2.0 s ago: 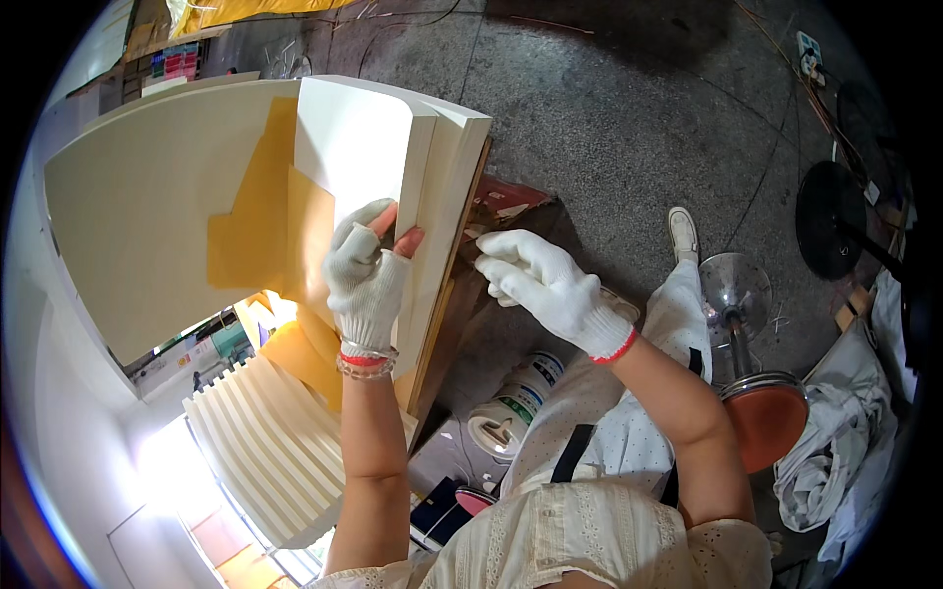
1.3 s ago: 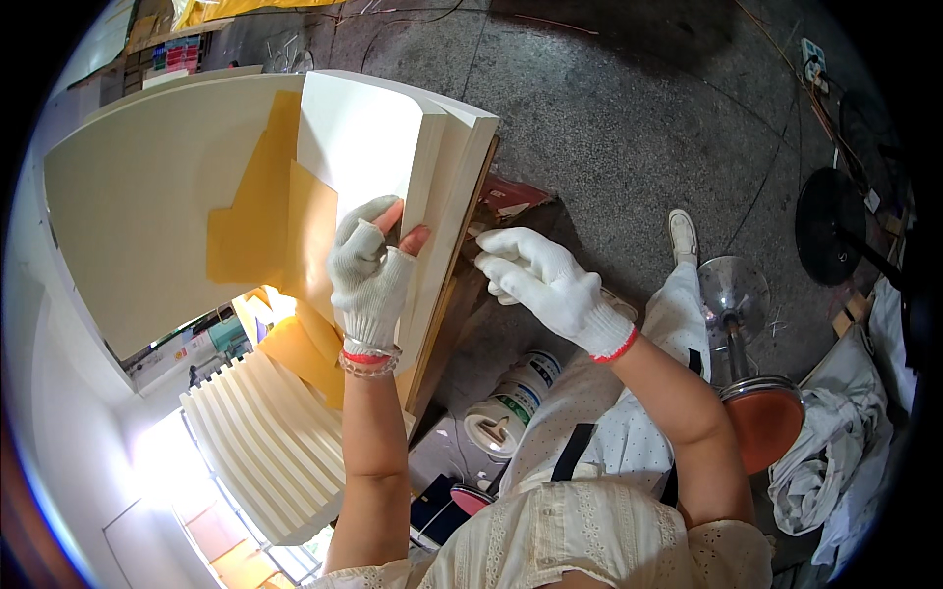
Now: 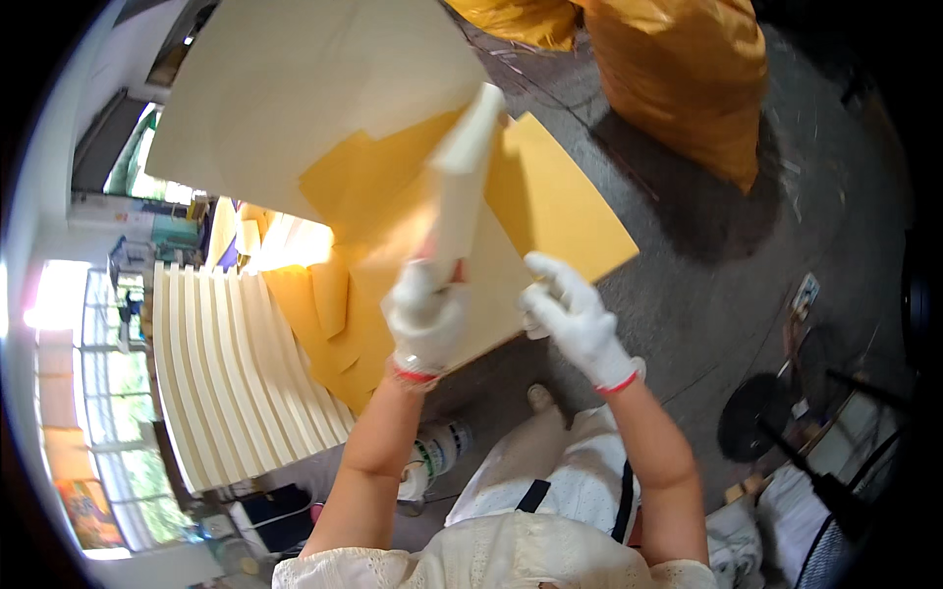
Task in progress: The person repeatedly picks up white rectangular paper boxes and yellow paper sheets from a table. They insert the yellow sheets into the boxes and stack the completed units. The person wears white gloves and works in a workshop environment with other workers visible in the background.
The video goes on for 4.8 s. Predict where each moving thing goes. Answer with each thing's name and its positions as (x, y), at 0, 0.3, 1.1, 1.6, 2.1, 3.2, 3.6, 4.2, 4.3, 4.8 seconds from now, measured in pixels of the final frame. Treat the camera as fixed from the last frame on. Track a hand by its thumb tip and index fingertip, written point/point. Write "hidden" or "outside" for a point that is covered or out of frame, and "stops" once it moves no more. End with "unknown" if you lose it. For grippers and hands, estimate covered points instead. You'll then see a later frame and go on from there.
white paper pad: (460, 184) (255, 319) (155, 326) (47, 319) (166, 410) (162, 402) stops
white paper pad: (494, 287) (494, 287) (494, 287) (494, 287) (494, 287) (494, 287) (501, 223) (482, 194) (480, 195) (491, 201)
left hand: (458, 272)/(442, 243) (287, 386)/(256, 376) (182, 448)/(171, 410) unknown
right hand: (528, 297)/(522, 269) (434, 380)/(422, 348) (326, 403)/(306, 330) (137, 360)/(125, 339) (169, 431)/(177, 392) (261, 474)/(220, 445) (558, 383)/(557, 367) (590, 334)/(586, 314) (586, 329)/(581, 310) (567, 287)/(554, 265)

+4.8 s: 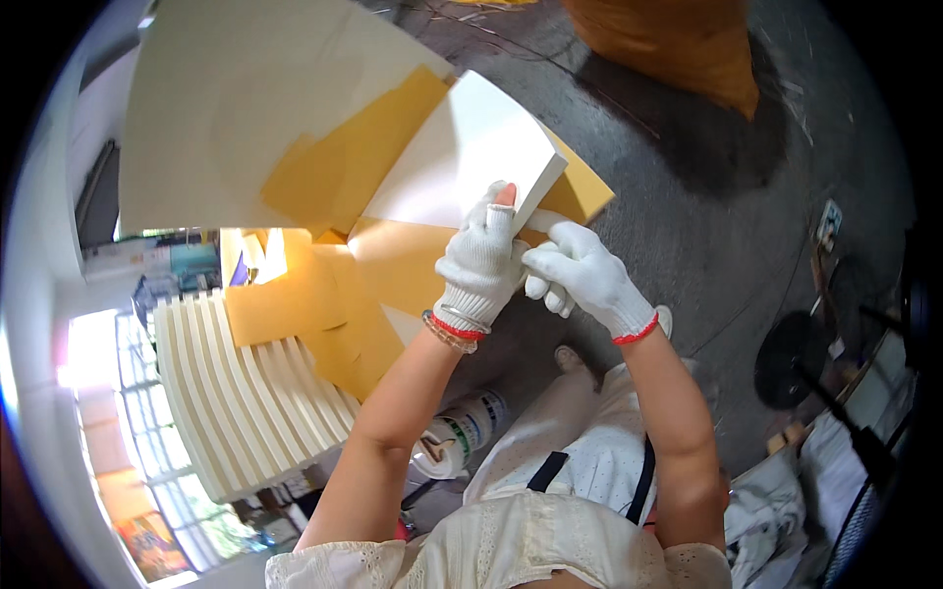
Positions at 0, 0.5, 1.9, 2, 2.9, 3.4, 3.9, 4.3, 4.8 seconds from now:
white paper pad: (464, 169) (283, 312) (117, 370) (146, 381) (206, 396) (208, 399) (199, 409) stops
yellow paper sheet: (578, 188) (578, 188) (578, 188) (578, 188) (578, 188) (578, 188) (578, 188) (530, 158) (263, 315)
left hand: (504, 236)/(502, 189) (265, 393)/(254, 388) (107, 501)/(85, 500) (137, 498)/(124, 492) (233, 482)/(224, 471) (225, 487)/(227, 475) (384, 405)/(369, 396) (558, 250)/(543, 231) (319, 301)/(316, 299)
right hand: (530, 252)/(519, 229) (443, 363)/(420, 336) (126, 428)/(115, 405) (143, 428)/(143, 426) (228, 481)/(195, 453) (228, 487)/(194, 461) (600, 248)/(594, 233) (653, 258)/(649, 243) (580, 212)/(594, 206)

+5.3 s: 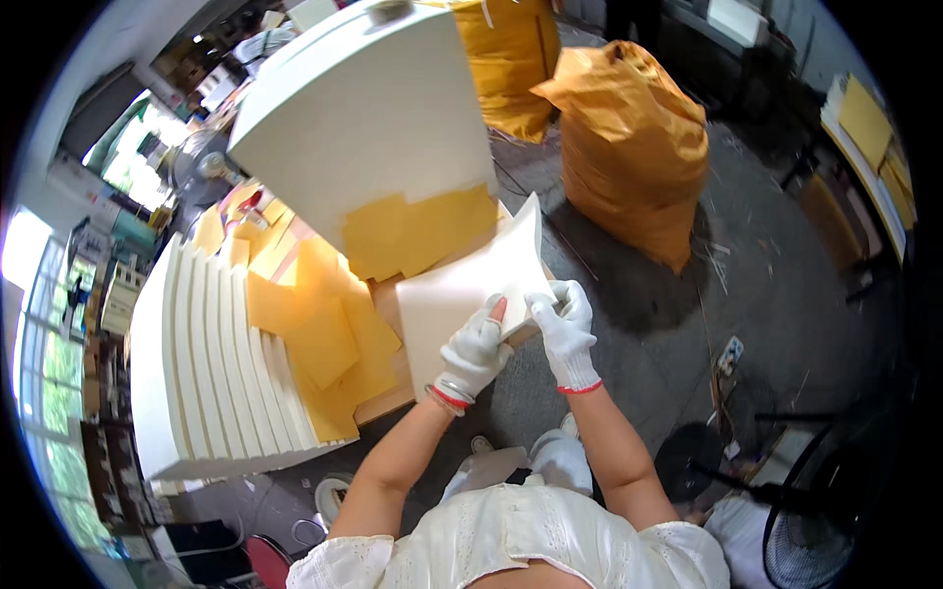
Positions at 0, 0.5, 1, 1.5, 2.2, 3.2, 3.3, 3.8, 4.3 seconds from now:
white paper pad: (464, 294) (291, 232) (85, 227) (161, 365) (155, 370) stops
left hand: (512, 344)/(501, 299) (302, 345)/(278, 355) unknown
right hand: (528, 296)/(540, 293) (417, 390)/(445, 323) (203, 366)/(175, 312) (157, 379)/(181, 341) (186, 449)/(172, 415) (205, 450)/(184, 429) (181, 422)/(173, 395) (196, 208)/(202, 213) (306, 272)/(308, 237)

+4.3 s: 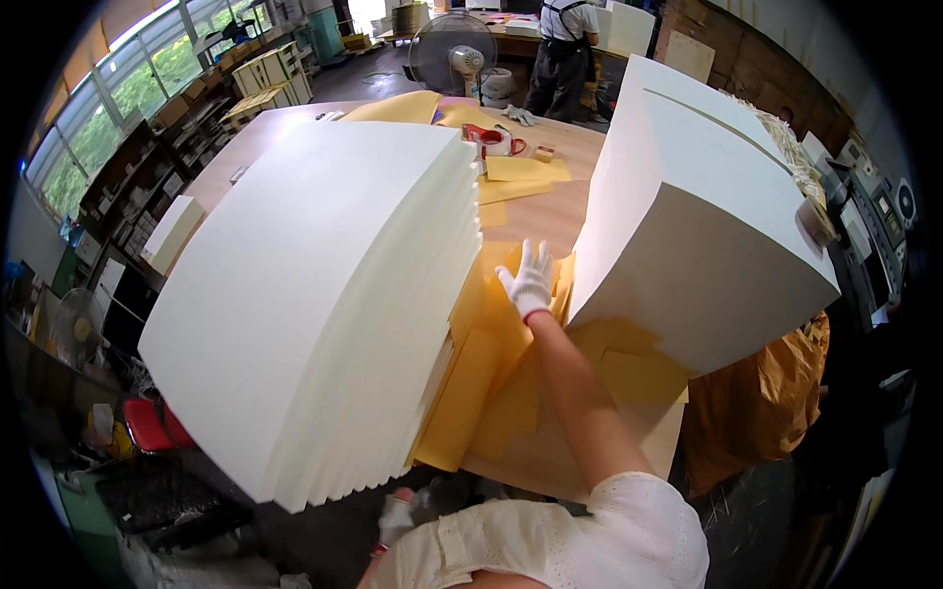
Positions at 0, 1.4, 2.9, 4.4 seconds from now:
bunch of yellow paper sheets: (489, 361) (578, 400) (767, 436) (800, 397)
left hand: (393, 493)/(406, 493) (543, 399)/(548, 383) (735, 413)/(743, 390) (750, 440)/(755, 421)
right hand: (499, 271)/(529, 243) (635, 376)/(668, 375) (753, 446)/(759, 429) (790, 379)/(787, 377)

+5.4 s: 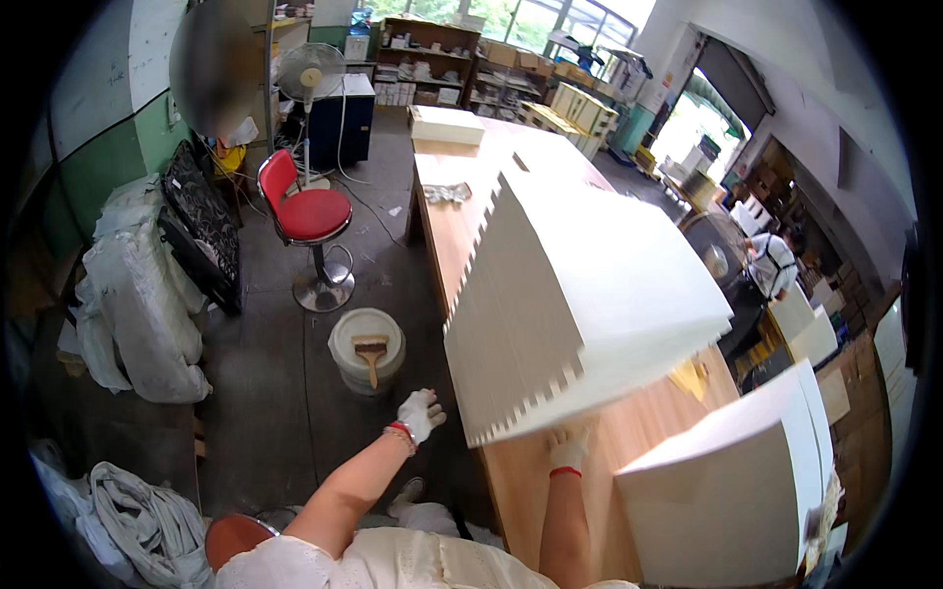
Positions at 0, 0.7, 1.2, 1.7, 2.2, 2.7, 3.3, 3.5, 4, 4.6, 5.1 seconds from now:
white paper pad: (626, 265) (587, 278) (564, 213) (546, 159) (491, 133) hidden hidden hidden hidden hidden hidden
staggered stack of white paper pads: (567, 302) (557, 305) (518, 218) (485, 156) (542, 183) stops
small round plastic tub: (814, 514) (814, 514) (814, 514) (814, 514) (814, 514) (814, 514) (811, 518) (807, 506) (841, 466) (825, 455) (825, 455)
left hand: (428, 390)/(430, 390) (431, 346)/(446, 352) (421, 287)/(431, 288) (419, 227)/(426, 229) (424, 236)/(432, 236) (533, 370)/(546, 367) (766, 458)/(794, 453) (748, 457)/(779, 451) (691, 470)/(696, 436) (747, 566)/(789, 552) (707, 564)/(742, 556)

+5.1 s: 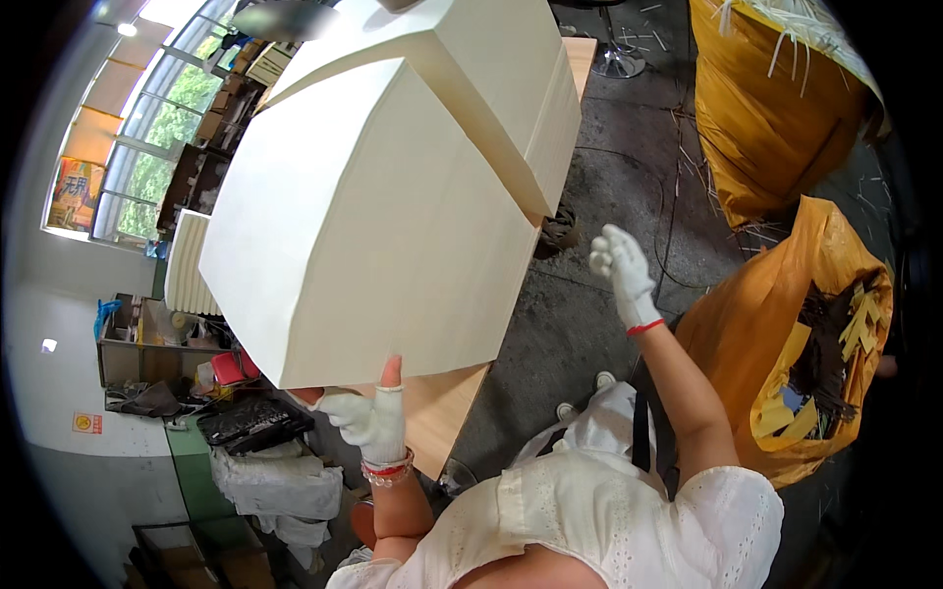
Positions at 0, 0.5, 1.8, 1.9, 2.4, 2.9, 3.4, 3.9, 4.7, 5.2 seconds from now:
tall block of white paper: (368, 236) (372, 247) (368, 278) (361, 283) (334, 286) (333, 300) (380, 303) (425, 339) (413, 344) (229, 497)
left hand: (390, 357)/(309, 367) (448, 364)/(385, 366) (467, 367)/(474, 357) (459, 371)/(467, 361) (374, 394)/(385, 384) (353, 397)/(364, 390) (303, 369)/(314, 366) (319, 305)/(331, 306) (313, 247)/(325, 248) (192, 445)/(187, 458)
right hand: (612, 236)/(603, 229) (560, 245)/(553, 248) (536, 257)/(521, 243) (537, 274)/(523, 261) (494, 327)/(479, 317) (444, 235)/(442, 226) (512, 384)/(519, 367) (477, 469)/(487, 469) (473, 483)/(490, 478) (393, 567)/(414, 573)

